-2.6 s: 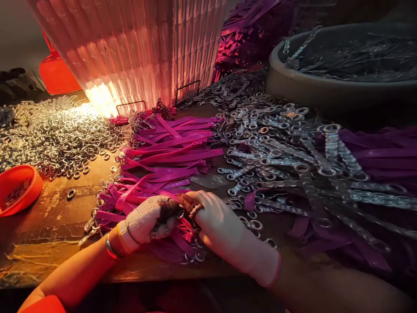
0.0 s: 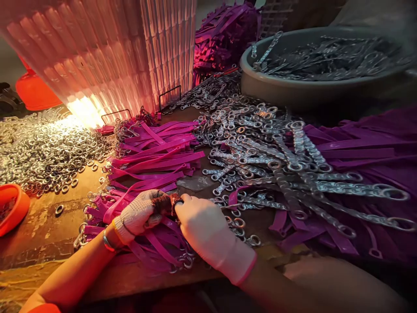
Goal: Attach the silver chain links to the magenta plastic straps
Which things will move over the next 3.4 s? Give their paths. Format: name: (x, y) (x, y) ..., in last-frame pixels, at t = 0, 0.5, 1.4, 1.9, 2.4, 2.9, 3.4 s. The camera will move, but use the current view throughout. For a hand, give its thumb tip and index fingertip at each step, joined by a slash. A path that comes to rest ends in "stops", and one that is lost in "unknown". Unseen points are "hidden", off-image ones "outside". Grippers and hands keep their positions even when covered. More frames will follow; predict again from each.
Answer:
bunch of small metal rings: hidden hidden hidden hidden (153, 221) (158, 222) (153, 230)
left hand: (173, 201)/(167, 209) (176, 209)/(175, 215) (170, 215)/(183, 207) unknown
right hand: (185, 209)/(182, 215) (191, 212)/(182, 209) (192, 195)/(196, 192) (251, 155)/(245, 158) (219, 179)/(216, 175) (208, 194)/(195, 187) (195, 219)/(172, 211)

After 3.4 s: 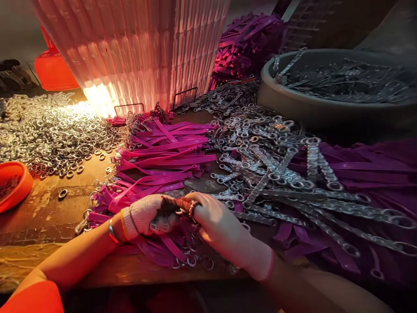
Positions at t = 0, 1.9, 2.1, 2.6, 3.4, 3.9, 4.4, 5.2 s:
left hand: (180, 206)/(178, 218) (172, 187)/(179, 185) (173, 189)/(177, 185) (171, 194)/(179, 185) (183, 204)/(180, 210) (180, 205)/(181, 211) (171, 213)/(186, 211) unknown
right hand: (203, 218)/(180, 207) (226, 187)/(215, 189) (225, 186)/(214, 185) (217, 186)/(205, 178) (198, 210)/(191, 210) (202, 215)/(190, 212) (206, 215)/(193, 206) (199, 218)/(196, 219)

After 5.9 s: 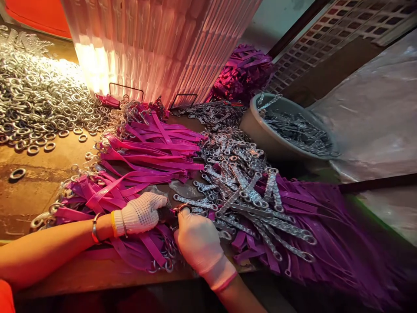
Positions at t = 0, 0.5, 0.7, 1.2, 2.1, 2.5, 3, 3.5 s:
right hand: (186, 223)/(181, 221) (184, 222)/(182, 221) (192, 204)/(185, 199) (195, 202)/(184, 184) (191, 224)/(186, 227) (184, 218)/(174, 216) (205, 206)/(192, 196) (191, 215)/(183, 217)

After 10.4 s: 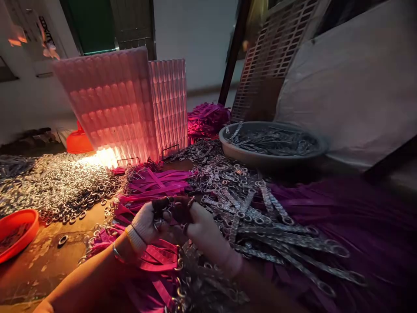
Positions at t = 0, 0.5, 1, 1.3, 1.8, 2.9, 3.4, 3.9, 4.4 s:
bunch of small metal rings: hidden (170, 221) (172, 232) (171, 232) (171, 234) (166, 233) stops
silver chain link strip: (186, 243) (185, 238) (186, 235) (186, 233) (184, 237) (176, 241) (183, 237) stops
right hand: (184, 220)/(172, 204) (185, 213)/(179, 201) (181, 209)/(181, 205) (183, 208)/(182, 206) (178, 218)/(176, 212) (168, 227)/(165, 222) (181, 214)/(178, 210) (184, 219)/(177, 210) (176, 214)/(174, 210)

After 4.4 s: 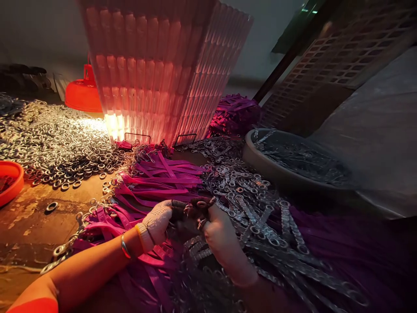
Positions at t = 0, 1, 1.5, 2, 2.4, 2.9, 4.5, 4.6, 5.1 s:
bunch of small metal rings: (172, 226) (167, 217) (170, 218) (171, 225) (171, 228) (171, 232) (170, 226) (171, 226) hidden
left hand: (187, 215)/(193, 212) (171, 197)/(182, 204) (173, 201)/(186, 209) (183, 211)/(188, 211) (185, 215)/(192, 213) (188, 219)/(194, 219) (184, 208)/(190, 212) (187, 212)/(192, 217) (183, 218)/(184, 222)
right hand: (192, 213)/(189, 206) (184, 213)/(183, 207) (189, 208)/(188, 204) (192, 209)/(193, 205) (189, 210)/(188, 207) (195, 215)/(188, 209) (192, 217)/(186, 206) (196, 218)/(187, 206) (202, 228)/(194, 225)

